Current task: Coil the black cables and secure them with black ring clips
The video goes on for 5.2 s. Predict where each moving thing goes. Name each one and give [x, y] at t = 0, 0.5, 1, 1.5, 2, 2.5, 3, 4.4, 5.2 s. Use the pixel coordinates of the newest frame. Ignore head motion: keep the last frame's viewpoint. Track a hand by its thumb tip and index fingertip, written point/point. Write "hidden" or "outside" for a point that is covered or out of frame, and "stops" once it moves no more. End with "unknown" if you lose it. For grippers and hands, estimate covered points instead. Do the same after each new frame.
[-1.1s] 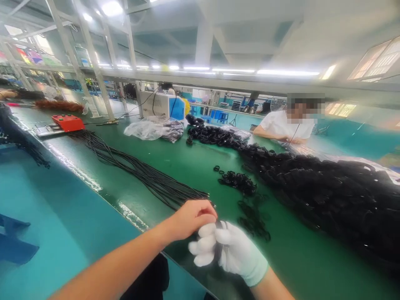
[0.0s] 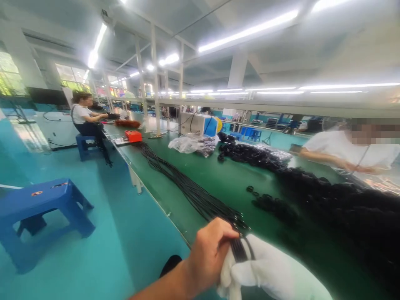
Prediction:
black cable: [239, 249] [270, 266] [267, 258] [269, 250] [262, 248] [262, 242] [269, 247] [286, 235] [297, 236]
left hand: [233, 241]/[243, 242] [263, 251]/[281, 257] [256, 238]/[274, 246] [262, 232]/[266, 229] [256, 238]/[256, 235] [251, 232]/[256, 233] [258, 233]/[263, 236] [267, 236]/[260, 243] [266, 253]/[273, 239]
right hand: [235, 273]/[225, 285] [265, 284]/outside [292, 261]/[272, 225] [269, 246]/[251, 236] [259, 244]/[248, 241] [256, 250]/[248, 240] [261, 243]/[255, 242] [277, 234]/[272, 229] [281, 239]/[280, 222]

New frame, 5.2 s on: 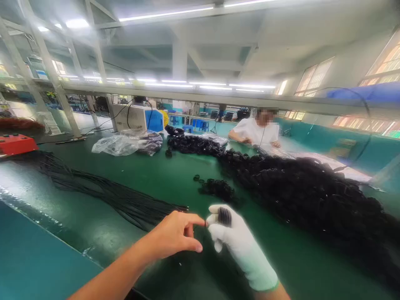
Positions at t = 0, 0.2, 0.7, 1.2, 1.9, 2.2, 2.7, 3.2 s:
black cable: [224, 218] [215, 226] [205, 233] [211, 230] [206, 236] [200, 235] [199, 233] [210, 234]
black ring clip: [206, 224] [203, 235] [209, 251] [202, 236] hidden hidden hidden [210, 232]
left hand: [201, 249]/[208, 230] [202, 251]/[206, 218] [210, 263]/[213, 226] [194, 237]/[196, 246] [199, 223]/[211, 221] [201, 221]/[207, 216] [190, 226]/[203, 218] [197, 219]/[201, 211]
right hand: [211, 229]/[212, 210] [204, 239]/[211, 209] [197, 249]/[212, 207] [201, 249]/[200, 225] [211, 233]/[196, 235] [203, 227]/[190, 229] [197, 248]/[189, 226] [216, 220]/[197, 228]

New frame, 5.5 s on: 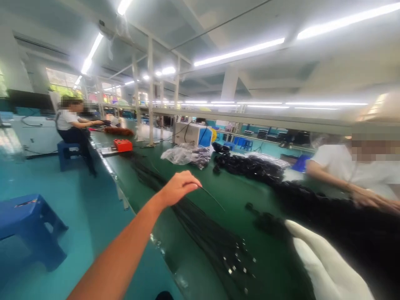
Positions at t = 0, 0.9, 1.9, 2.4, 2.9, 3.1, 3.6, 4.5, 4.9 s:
black cable: [201, 187] [307, 284] outside outside [295, 285] [285, 292] [289, 290] outside [282, 278]
left hand: [198, 186]/[201, 188] [274, 254]/[281, 261] [259, 260]/[265, 273] [281, 278]/[275, 272] [256, 284]/[256, 296] [270, 295]/[264, 293] [245, 256]/[245, 267] [251, 262]/[252, 277] [246, 272]/[246, 280]
right hand: [296, 237]/[290, 223] [321, 295]/[289, 288] [320, 275]/[304, 276] outside/[265, 292] [306, 261]/[285, 248] [286, 275]/[265, 264] [308, 268]/[289, 252] [278, 289]/[267, 281] [293, 254]/[277, 239]

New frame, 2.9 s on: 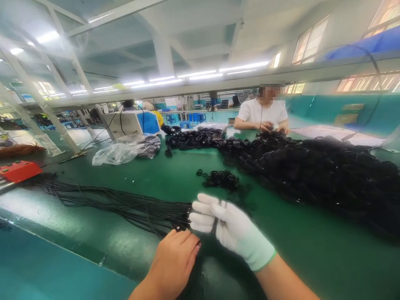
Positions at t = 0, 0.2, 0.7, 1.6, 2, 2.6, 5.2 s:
black cable: [215, 225] [208, 235] [214, 230] [198, 254] [212, 223] [196, 253] [185, 288]
left hand: [193, 242]/[196, 249] [201, 243]/[197, 245] [188, 223]/[191, 230] [190, 226]/[192, 236] [189, 235]/[192, 241] [194, 238]/[188, 236] unknown
right hand: [212, 206]/[204, 202] [202, 225]/[192, 224] [213, 211]/[204, 205] [196, 240]/[193, 237] [213, 202]/[205, 196] [191, 239]/[180, 240] outside/[179, 280]

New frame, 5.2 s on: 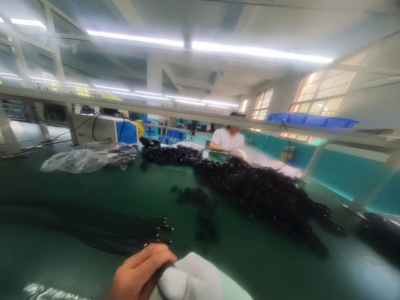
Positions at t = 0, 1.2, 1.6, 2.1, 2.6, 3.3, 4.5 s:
black cable: [164, 273] [174, 249] [170, 253] [171, 254] [180, 249] [178, 247] [219, 212]
right hand: [171, 277]/[157, 271] [168, 251]/[159, 248] [163, 258]/[155, 257] [161, 263]/[156, 263] [174, 245]/[167, 248] [168, 262]/[166, 260] [216, 205]/[209, 203]

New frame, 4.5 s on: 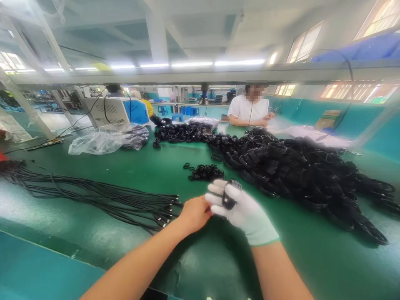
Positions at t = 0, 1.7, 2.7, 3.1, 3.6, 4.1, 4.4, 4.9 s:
black cable: [230, 194] [188, 223] [188, 220] [188, 220] [186, 218] [179, 214] [181, 215] [182, 225]
black ring clip: hidden [192, 238] hidden hidden [184, 216] hidden hidden hidden
left hand: [211, 210]/[213, 209] [185, 247]/[187, 224] [181, 214]/[194, 206] [180, 209]/[189, 205] [178, 210]/[188, 199] [181, 218]/[178, 220] [177, 214]/[179, 215] [175, 211]/[183, 207]
right hand: [226, 186]/[218, 183] [179, 238]/[178, 208] [185, 235]/[178, 231] [193, 208]/[178, 218] [191, 199]/[175, 213] [177, 227]/[173, 212] [178, 227]/[173, 214] [184, 226]/[174, 222]

